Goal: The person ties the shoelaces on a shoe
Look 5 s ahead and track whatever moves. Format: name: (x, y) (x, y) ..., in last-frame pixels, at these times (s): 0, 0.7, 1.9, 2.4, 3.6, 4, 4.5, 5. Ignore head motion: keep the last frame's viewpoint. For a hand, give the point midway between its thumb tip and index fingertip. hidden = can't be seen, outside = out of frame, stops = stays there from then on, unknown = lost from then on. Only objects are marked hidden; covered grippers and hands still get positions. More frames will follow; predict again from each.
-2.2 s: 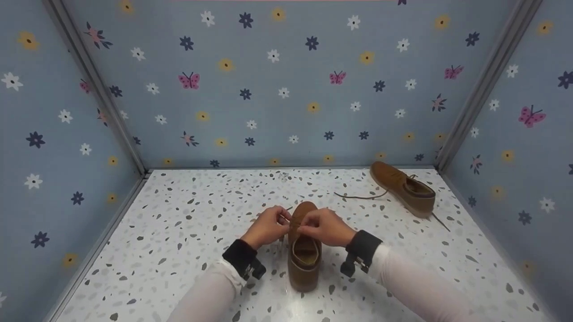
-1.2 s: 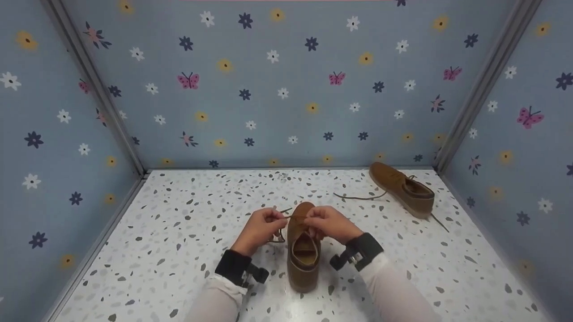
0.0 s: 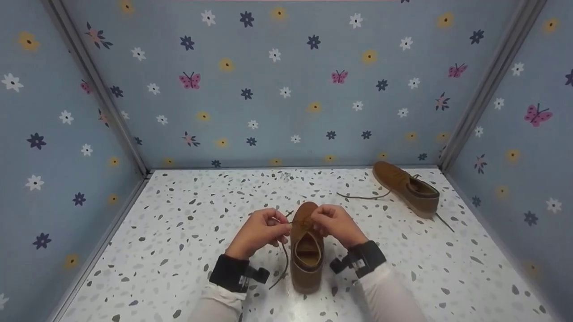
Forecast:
left hand: (283, 222) (294, 227) (292, 215) (300, 218) (296, 217) stops
right hand: (305, 214) (308, 211) (306, 214) (302, 217) (321, 220) (308, 239) (308, 236) (311, 230)

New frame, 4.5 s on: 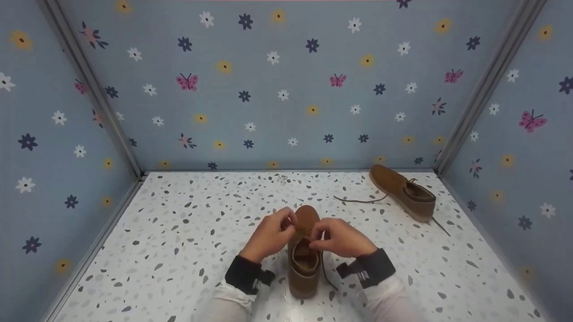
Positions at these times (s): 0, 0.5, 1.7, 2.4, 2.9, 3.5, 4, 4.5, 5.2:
left hand: (288, 221) (290, 223) (287, 228) (287, 225) (288, 225) (291, 225) (291, 228) (292, 233) (292, 234)
right hand: (305, 241) (308, 234) (301, 227) (305, 228) (304, 228) (304, 228) (305, 227) (303, 226) (306, 231)

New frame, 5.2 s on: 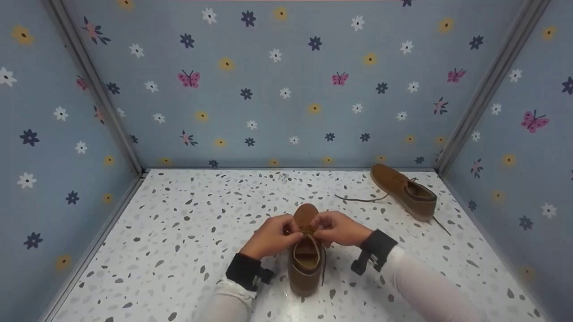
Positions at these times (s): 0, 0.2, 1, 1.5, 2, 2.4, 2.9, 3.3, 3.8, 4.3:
left hand: (293, 232) (293, 231) (293, 236) (292, 220) (297, 222) (297, 222) (295, 221) (294, 222) (293, 222) (289, 220)
right hand: (307, 229) (306, 228) (303, 224) (302, 225) (302, 225) (303, 226) (309, 223) (299, 234) (309, 225) (315, 219)

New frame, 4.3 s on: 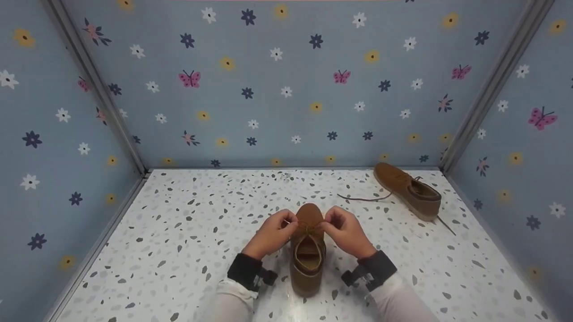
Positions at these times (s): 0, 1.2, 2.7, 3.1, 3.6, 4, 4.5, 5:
left hand: (290, 220) (284, 220) (283, 212) (280, 210) (288, 202) (292, 202) (292, 207) (291, 216)
right hand: (317, 220) (326, 220) (325, 215) (329, 216) (325, 210) (328, 207) (333, 206) (336, 208)

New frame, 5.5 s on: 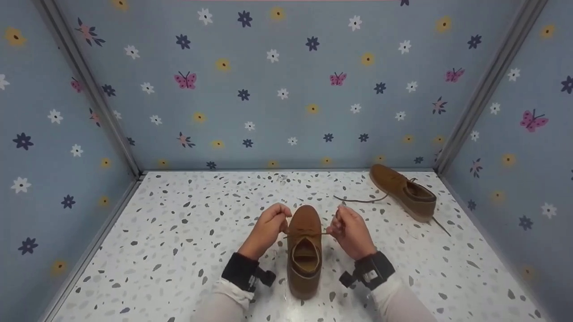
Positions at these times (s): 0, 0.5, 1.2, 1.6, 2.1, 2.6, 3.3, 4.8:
brown suede lace-up shoe: (304, 252) (304, 252) (304, 252) (305, 252) (305, 252) (305, 252) (300, 250) (219, 209)
brown suede lace-up shoe: (405, 192) (405, 192) (405, 192) (405, 192) (405, 192) (405, 192) (404, 193) (391, 190)
left hand: (281, 212) (274, 210) (289, 233) (291, 238) (291, 242) (287, 241) (281, 233) (199, 200)
right hand: (333, 208) (331, 208) (326, 214) (327, 216) (351, 205) (388, 190) (408, 195) (393, 194)

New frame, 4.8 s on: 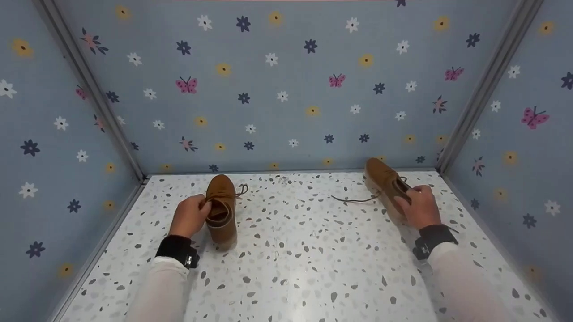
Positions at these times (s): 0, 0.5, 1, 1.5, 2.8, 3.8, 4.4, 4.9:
brown suede lace-up shoe: (391, 190) (378, 182) (365, 182) (348, 182) (330, 189) (323, 225) (316, 234) (314, 238)
left hand: (201, 203) (195, 203) (197, 204) (229, 192) (301, 219) (265, 204) (262, 205) (257, 209)
right hand: (394, 194) (382, 192) (372, 195) (360, 198) (341, 205) (322, 236) (308, 241) (300, 251)

